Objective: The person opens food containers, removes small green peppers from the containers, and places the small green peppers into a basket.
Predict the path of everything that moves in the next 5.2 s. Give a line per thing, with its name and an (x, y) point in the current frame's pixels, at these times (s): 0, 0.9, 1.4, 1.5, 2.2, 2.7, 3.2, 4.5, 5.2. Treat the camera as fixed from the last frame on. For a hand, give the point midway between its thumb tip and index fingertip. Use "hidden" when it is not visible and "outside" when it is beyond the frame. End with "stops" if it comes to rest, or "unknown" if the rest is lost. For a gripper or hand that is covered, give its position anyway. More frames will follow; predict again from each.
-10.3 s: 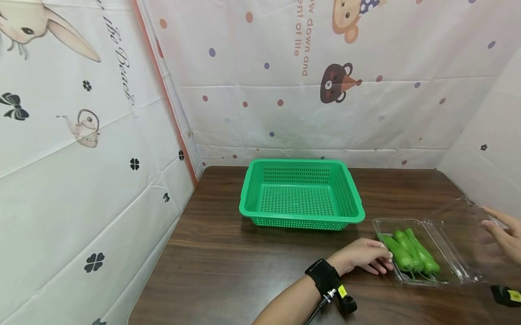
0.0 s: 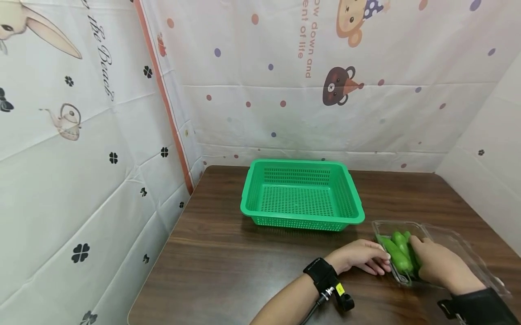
small green pepper: hidden (414, 245) (413, 246) (414, 246) (415, 245) (416, 244) (418, 241) (422, 224) (408, 213)
left hand: (394, 263) (396, 262) (374, 254) (359, 239) (260, 188) (259, 189) (260, 192) (261, 196) (262, 196)

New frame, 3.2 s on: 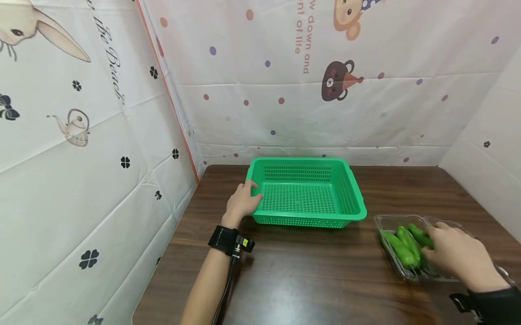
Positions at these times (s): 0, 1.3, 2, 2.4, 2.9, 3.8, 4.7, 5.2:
small green pepper: (422, 237) (426, 219) (411, 208) (400, 203) (382, 192) (358, 189) (341, 189) (336, 188)
right hand: (432, 247) (436, 231) (418, 217) (408, 211) (391, 200) (367, 197) (350, 194) (344, 193)

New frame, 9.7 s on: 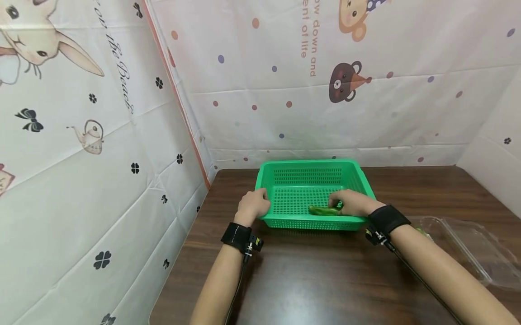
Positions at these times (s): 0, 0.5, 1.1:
left hand: (266, 204) (276, 195) (294, 223)

